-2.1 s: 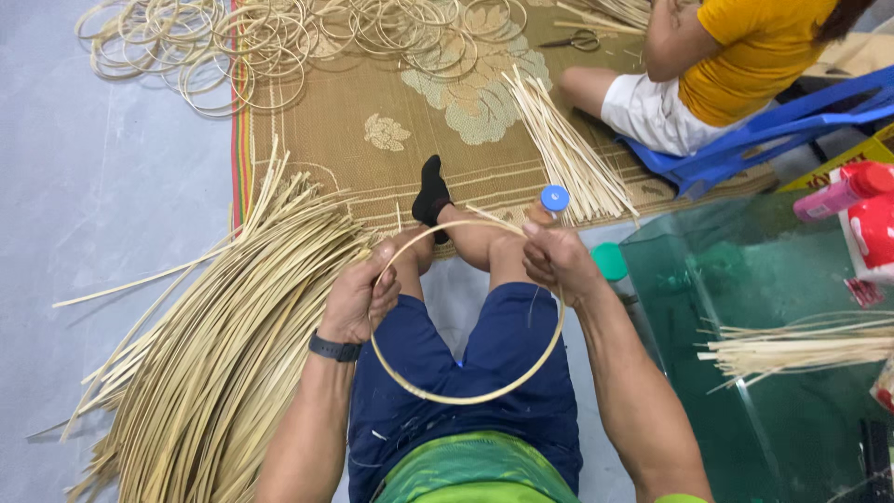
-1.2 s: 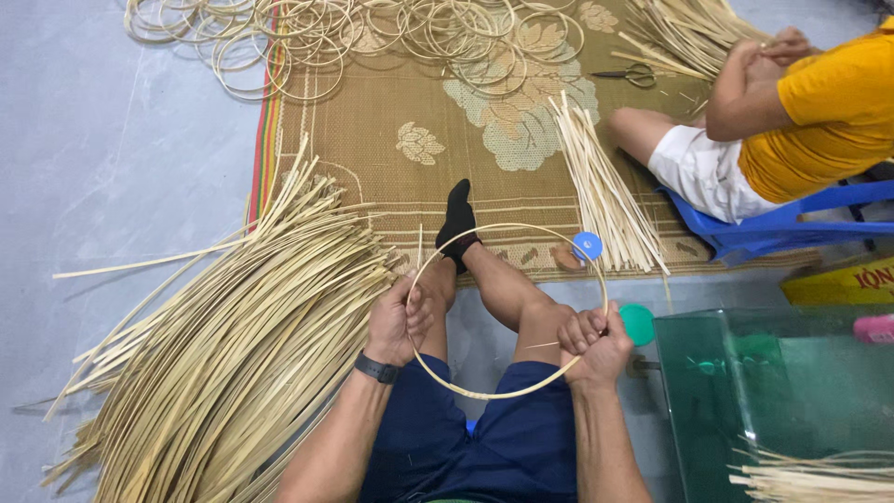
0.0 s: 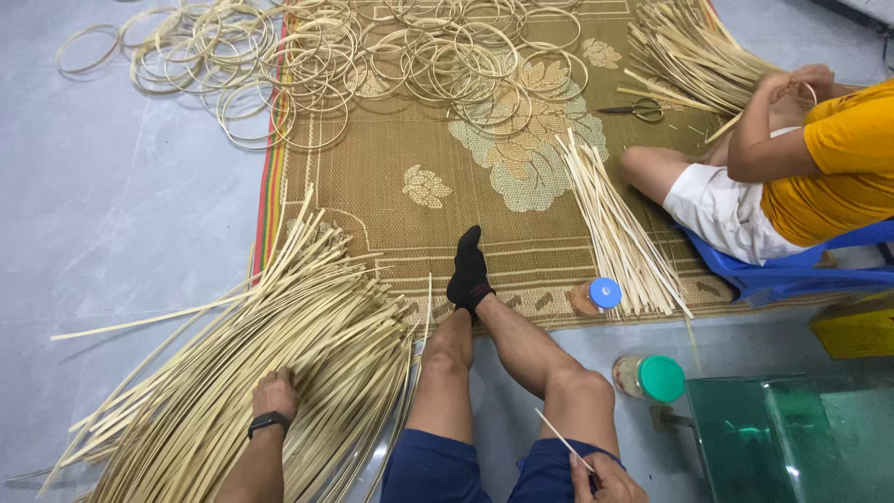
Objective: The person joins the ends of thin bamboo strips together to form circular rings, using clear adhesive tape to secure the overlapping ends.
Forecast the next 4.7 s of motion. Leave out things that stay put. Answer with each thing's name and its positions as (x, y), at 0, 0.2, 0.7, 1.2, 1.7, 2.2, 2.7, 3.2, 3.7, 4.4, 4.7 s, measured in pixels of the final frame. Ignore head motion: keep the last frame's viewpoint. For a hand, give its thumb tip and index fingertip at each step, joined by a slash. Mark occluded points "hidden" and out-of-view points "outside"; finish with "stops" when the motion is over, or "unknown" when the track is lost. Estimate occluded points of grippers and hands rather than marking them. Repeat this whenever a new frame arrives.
flat bamboo hoop strip: hidden hidden (416, 495) outside outside outside outside (547, 431) (551, 425) (518, 489) (515, 490)
thin white binding strip: (564, 440) (567, 449) (561, 477) outside outside outside outside outside outside (445, 429) (426, 424)
left hand: (292, 378)/(291, 365) (289, 378)/(292, 357) (406, 502)/(408, 496) (233, 499)/(241, 496) (420, 487)/(448, 468) outside outside (499, 493)/(508, 489) (498, 493)/(513, 488) outside outside
right hand: (576, 456)/(586, 473) (569, 457)/(587, 466) (649, 447)/(636, 441) outside outside outside outside outside outside outside outside

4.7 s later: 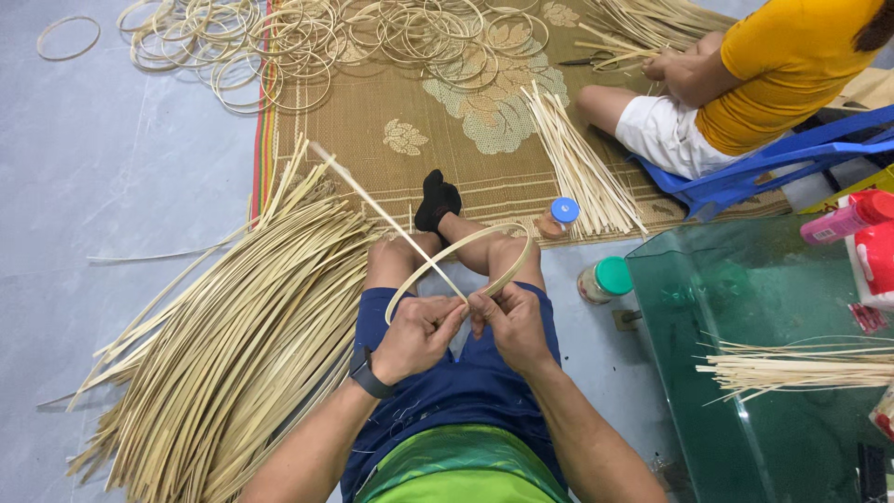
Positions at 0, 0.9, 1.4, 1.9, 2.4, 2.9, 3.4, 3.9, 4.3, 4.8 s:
flat bamboo hoop strip: (458, 271) (452, 284) (547, 342) (443, 277) (546, 335) (478, 264) (467, 257) (474, 404) (391, 373) (413, 386)
thin white binding strip: (391, 224) (445, 227) (427, 258) (410, 289) (424, 290) (437, 291) (449, 292) (418, 279) (479, 352) (420, 288)
left hand: (465, 310)/(468, 318) (471, 324)/(462, 330) (510, 381)/(510, 390) (461, 327)/(465, 321) (497, 389)/(503, 393) (440, 310)/(445, 287) (402, 318)/(408, 323) (432, 325)/(432, 325) (431, 314)/(438, 310) (445, 316)/(446, 329)
right hand: (475, 297)/(472, 301) (466, 303)/(468, 301) (486, 313)/(484, 323) (466, 318)/(462, 311) (471, 347)/(461, 351) (460, 318)/(455, 314) (412, 319)/(404, 318) (437, 301)/(435, 292) (465, 330)/(452, 322) (448, 322)/(459, 320)

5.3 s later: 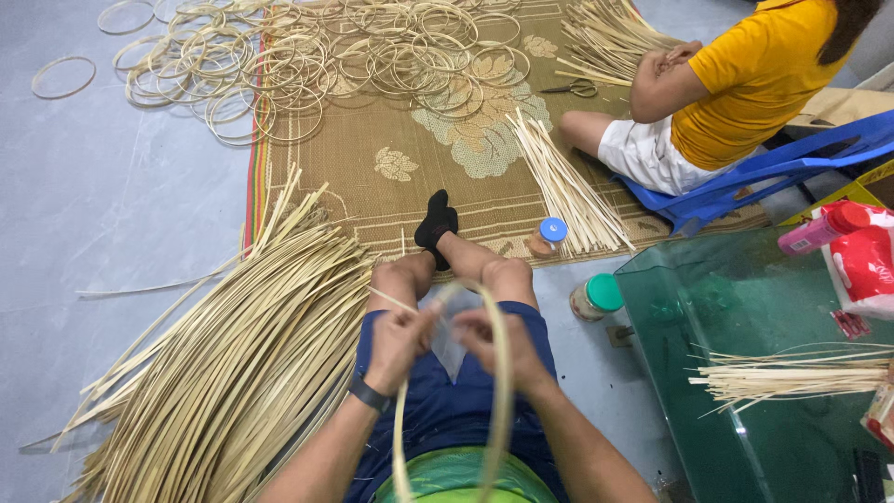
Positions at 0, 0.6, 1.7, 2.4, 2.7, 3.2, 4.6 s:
flat bamboo hoop strip: (451, 398) (486, 302) (520, 344) (506, 364) (491, 370) (489, 373) (484, 368)
thin white binding strip: (394, 300) (468, 347) hidden hidden hidden (519, 272) hidden
left hand: (436, 309)/(428, 329) (443, 311)/(445, 296) (467, 318)/(463, 321) (454, 323)/(459, 327) (450, 312)/(451, 325) (450, 259)/(447, 302) (435, 295)/(427, 327)
right hand: (461, 335)/(459, 327) (455, 315)/(457, 340) (474, 264)/(479, 285) (475, 320)/(479, 323) (510, 345)/(493, 341) (447, 319)/(474, 298) (500, 291)/(527, 307)

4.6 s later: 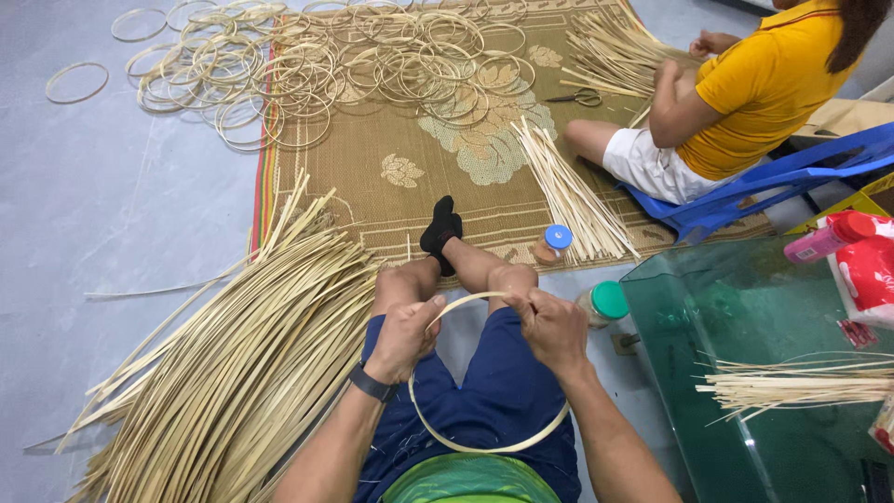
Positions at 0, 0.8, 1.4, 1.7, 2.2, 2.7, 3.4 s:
flat bamboo hoop strip: (490, 372) (485, 360) (476, 353) (477, 362) (476, 364) (457, 282) (445, 322)
left hand: (442, 299)/(433, 330) (407, 311)/(421, 340) (383, 309)/(390, 341) (394, 304)/(405, 330) (395, 308)/(396, 334) (365, 238)/(373, 261) (393, 252)/(390, 277)
right hand: (507, 296)/(533, 311) (543, 297)/(550, 328) (567, 303)/(551, 323) (558, 301)/(537, 325) (545, 298)/(529, 321) (553, 248)/(521, 253) (555, 289)/(531, 303)

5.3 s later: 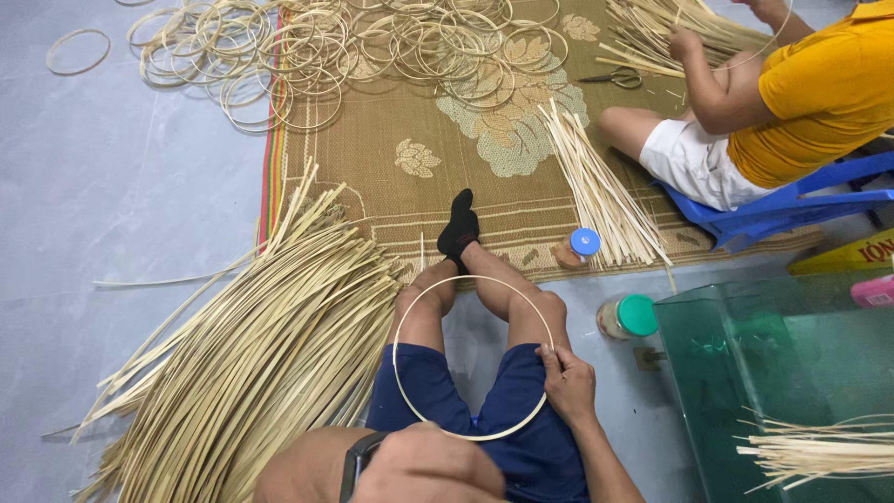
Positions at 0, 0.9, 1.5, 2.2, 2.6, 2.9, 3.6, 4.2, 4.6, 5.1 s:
right hand: (545, 346)/(541, 349) (542, 345)/(539, 350) (541, 346)/(538, 352) (543, 347)/(540, 351) (546, 344)/(540, 349) (548, 343)/(539, 348) (560, 349)/(545, 360) (558, 352)/(552, 362) (554, 355)/(550, 364) (549, 362)/(545, 370)

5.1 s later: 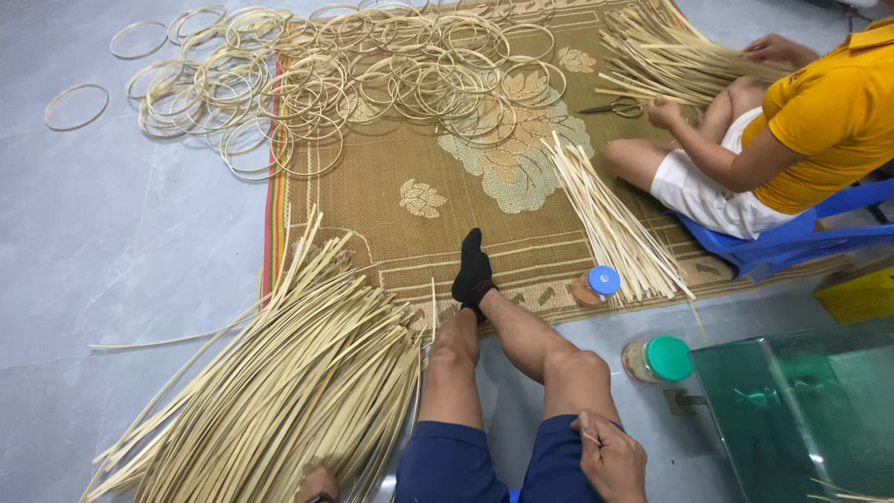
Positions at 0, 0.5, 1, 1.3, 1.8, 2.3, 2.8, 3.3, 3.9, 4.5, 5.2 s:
flat bamboo hoop strip: hidden hidden hidden hidden (441, 452) (608, 440) (502, 442) (496, 446) (497, 446) (542, 363) (543, 347)
thin white binding strip: (588, 437) (589, 431) (584, 436) (582, 436) (688, 390) outside (551, 430) (554, 439) (582, 456) (561, 438) (537, 418)
left hand: (356, 444)/(340, 446) (348, 443)/(334, 451) (348, 424)/(337, 437) (322, 394)/(319, 408) (447, 468)/(443, 455) (264, 447)/(268, 446) (455, 371)/(467, 371) (512, 398)/(498, 411) (506, 423)/(509, 435) (502, 404)/(509, 413) (510, 409)/(522, 408)
right hand: (583, 416)/(579, 424) (583, 414)/(581, 419) (581, 417)/(580, 424) (576, 419)/(576, 424) (667, 368)/(642, 350) (864, 374)/outside (562, 406)/(541, 409) (545, 414)/(529, 407) (541, 443)/(546, 405) (593, 419)/(578, 401) (552, 429)/(558, 433)

